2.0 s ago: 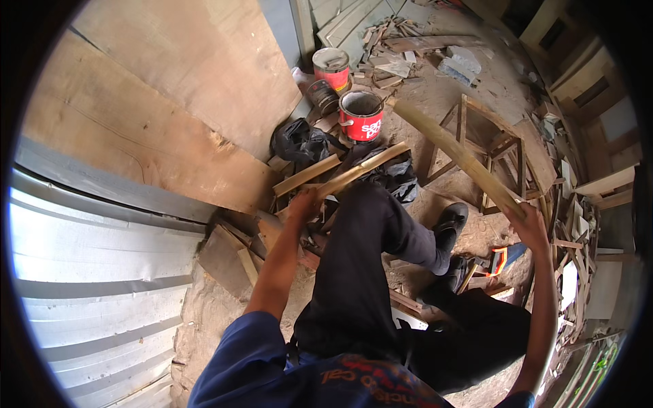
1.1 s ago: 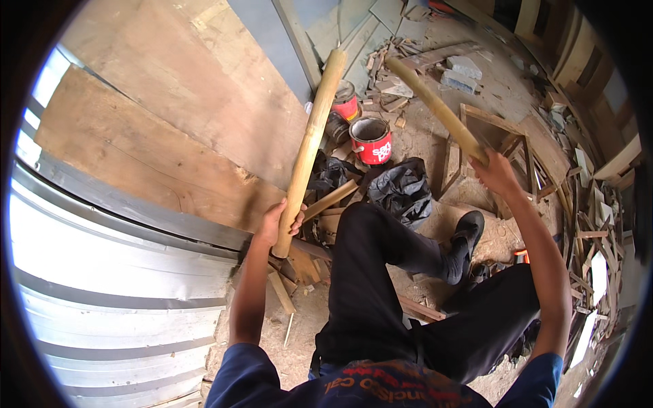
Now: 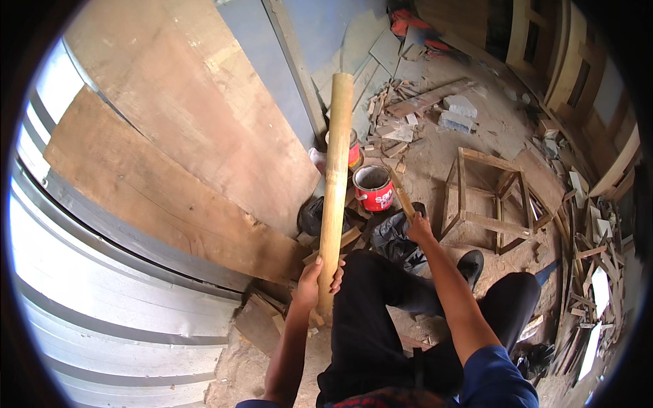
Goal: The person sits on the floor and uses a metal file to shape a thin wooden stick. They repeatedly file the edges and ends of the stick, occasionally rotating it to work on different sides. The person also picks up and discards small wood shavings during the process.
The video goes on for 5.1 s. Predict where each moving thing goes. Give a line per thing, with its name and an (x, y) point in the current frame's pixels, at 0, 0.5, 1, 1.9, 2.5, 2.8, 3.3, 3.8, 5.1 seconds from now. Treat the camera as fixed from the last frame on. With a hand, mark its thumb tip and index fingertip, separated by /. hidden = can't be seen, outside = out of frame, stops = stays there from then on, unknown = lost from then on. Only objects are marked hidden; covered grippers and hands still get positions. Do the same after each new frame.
split bamboo piece with pale interior: (336, 189) (341, 202) (374, 186) (503, 285) (541, 264) (551, 256) (548, 259) (536, 255) (524, 270)
split bamboo piece: (405, 202) (493, 249) stops
long metal blade with wooden handle: hidden hidden hidden (524, 337) (524, 337) (525, 338) (519, 336) (527, 339) (517, 285)
left hand: (317, 256)/(342, 262) (339, 230)/(364, 228) (370, 191)/(393, 188) (490, 292)/(496, 269) (552, 246)/(547, 233) (567, 222)/(563, 208) (557, 244)/(553, 221) (552, 228)/(545, 215) (532, 235)/(516, 246)
right hand: (409, 229)/(416, 215) (425, 220)/(433, 216) (445, 230)/(429, 237) (519, 297)/(520, 291) (496, 338)/(496, 339) (492, 336)/(497, 340) (486, 339)/(486, 341) (500, 333)/(496, 338) (465, 312)/(466, 318)

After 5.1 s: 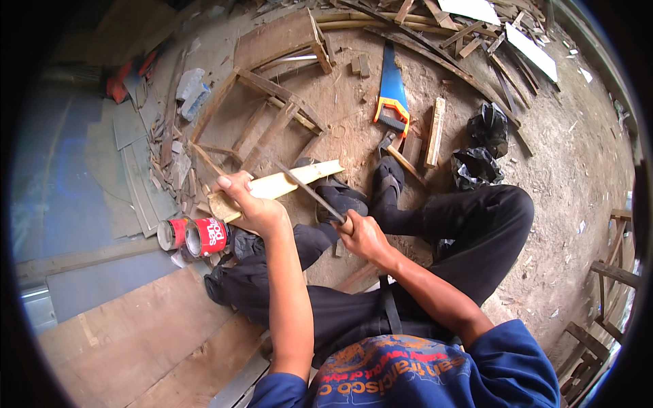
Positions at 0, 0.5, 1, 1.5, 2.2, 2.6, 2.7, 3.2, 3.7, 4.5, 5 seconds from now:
split bamboo piece with pale interior: (279, 185) (274, 178) (276, 180) (276, 178) (281, 187) (282, 200) (286, 204) (294, 211) (294, 210) (292, 212) (281, 214)
long metal blade with wooden handle: (306, 189) (305, 194) (315, 192) (314, 192) (317, 176) (254, 184) (222, 220) (219, 246) (216, 245) (238, 233) (287, 204)
left hand: (219, 178)/(240, 190) (212, 168)/(233, 180) (212, 170)/(236, 183) (205, 219)/(233, 184) (212, 222)/(229, 189) (257, 236)/(256, 214) (265, 241)/(262, 222) (274, 251)/(273, 236) (274, 252)/(272, 238) (266, 248)/(263, 238) (236, 255)/(246, 243)
right hand: (340, 225)/(351, 222) (341, 231)/(351, 225) (350, 226)/(356, 221) (335, 223)/(347, 221) (347, 211)/(356, 209) (330, 247)/(339, 238) (328, 269)/(333, 252) (324, 280)/(332, 262) (322, 285)/(333, 263) (326, 268)/(333, 254) (332, 242)/(338, 236)

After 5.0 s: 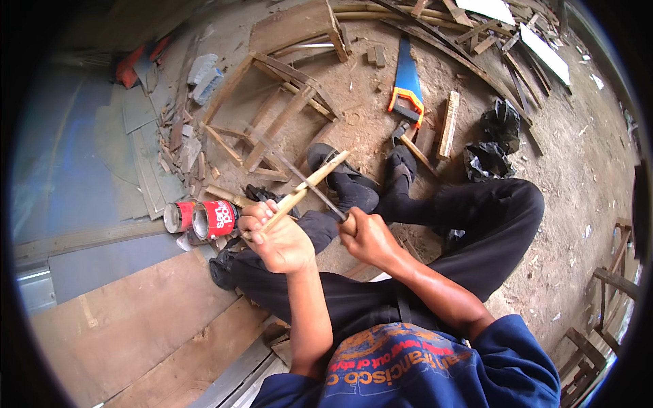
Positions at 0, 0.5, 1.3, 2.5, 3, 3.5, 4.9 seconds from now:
split bamboo piece with pale interior: (297, 195) (295, 185) (288, 174) (286, 170) (289, 171) (286, 171) (285, 167)
long metal blade with wooden handle: (306, 183) (340, 174) (357, 178) (330, 181) (341, 177) (346, 181) (341, 176)
left hand: (248, 234)/(259, 223) (231, 228)/(242, 218) (218, 204)/(233, 202) (209, 198)/(222, 196) (213, 204)/(226, 204) (207, 203)/(221, 203) (200, 186)/(216, 186)
right hand: (344, 229)/(350, 224) (363, 220)/(368, 218) (373, 214)/(378, 209) (355, 216)/(360, 210) (364, 217)/(369, 212) (370, 215)/(374, 211) (366, 210)/(371, 205)

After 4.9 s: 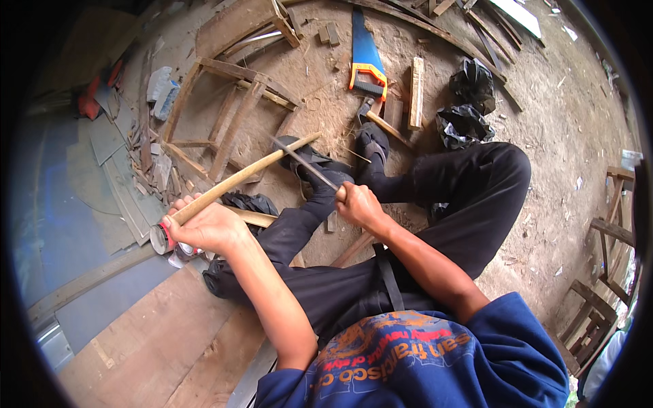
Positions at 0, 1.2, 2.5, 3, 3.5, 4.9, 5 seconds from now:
split bamboo piece with pale interior: (242, 176) (241, 176) (259, 192) (252, 202) (253, 192) (245, 186) (246, 185)
long metal blade with wooden handle: (308, 167) (326, 159) (205, 235) (255, 182) (301, 167) (324, 151) (323, 146)
left hand: (163, 217)/(179, 213) (163, 216)/(179, 207) (214, 251)/(215, 232) (203, 260)/(208, 246) (194, 257)/(204, 244) (179, 239)/(192, 227) (179, 240)/(192, 227)
right hand: (340, 198)/(345, 191) (351, 191)/(357, 188) (295, 266)/(299, 243) (314, 220)/(319, 209) (330, 197)/(334, 192) (344, 183)/(350, 180) (343, 182)/(349, 180)

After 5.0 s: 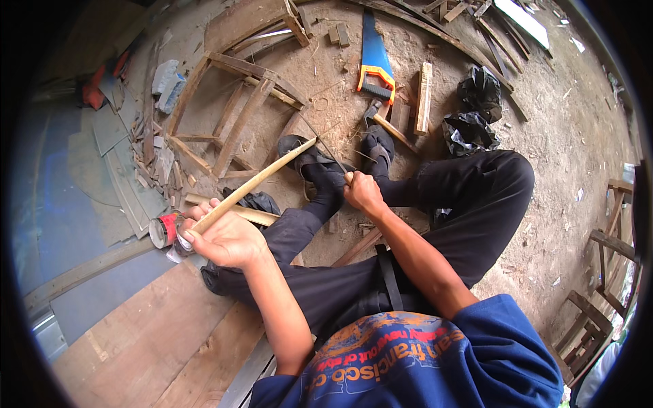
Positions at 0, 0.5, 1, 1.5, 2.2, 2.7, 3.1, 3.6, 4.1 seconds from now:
split bamboo piece with pale interior: (250, 186) (249, 179) (246, 178) (262, 193) (285, 83) (250, 137) (256, 142) (264, 147) (218, 160)
long metal blade with wooden handle: (326, 149) (335, 154) (317, 168) (362, 95) outside (189, 15) (184, 24) (177, 30) (318, 7)
left hand: (181, 239)/(194, 227) (172, 227)/(187, 217) (170, 223)/(183, 215) (178, 274)/(192, 268) (219, 190)/(204, 166) (233, 121)/(263, 114) (236, 122)/(261, 131) (240, 114)/(265, 141) (175, 130)/(199, 129)
right hand: (345, 185)/(351, 183) (350, 187)/(354, 186) (330, 198)/(336, 195) (343, 155)/(344, 163) (298, 68)/(311, 71) (255, 122)/(268, 109) (259, 130)/(277, 119) (269, 128)/(289, 117) (299, 156)/(307, 168)

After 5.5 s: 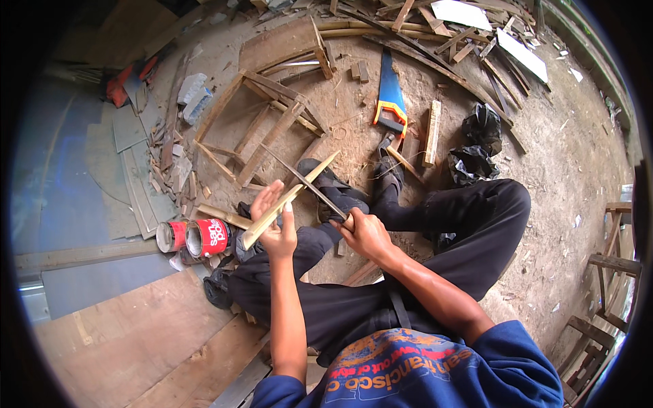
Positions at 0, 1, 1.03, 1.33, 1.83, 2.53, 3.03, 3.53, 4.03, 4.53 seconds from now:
split bamboo piece with pale interior: (291, 195) (288, 203) (288, 202) (289, 201) (284, 200) (281, 195) (279, 193) (280, 190) (278, 183) (270, 165)
long metal blade with wooden handle: (306, 184) (311, 192) (312, 198) (308, 197) (325, 189) (336, 170) (344, 167) (329, 182) (350, 169) (331, 133)
left hand: (286, 205)/(270, 190) (260, 217)/(266, 230) (262, 216)/(268, 229) (263, 213)/(269, 226) (252, 210)/(261, 223) (243, 203)/(253, 216) (240, 192)/(252, 206) (238, 186)/(250, 200) (234, 178)/(247, 194) (216, 199)/(257, 153)
right hand: (335, 225)/(354, 224) (339, 229)/(356, 225) (340, 229)/(357, 225) (341, 224)/(357, 220) (345, 217)/(360, 214) (351, 205)/(365, 205) (355, 198)/(362, 203) (354, 208)/(364, 206) (357, 199)/(366, 205) (345, 192)/(359, 198)

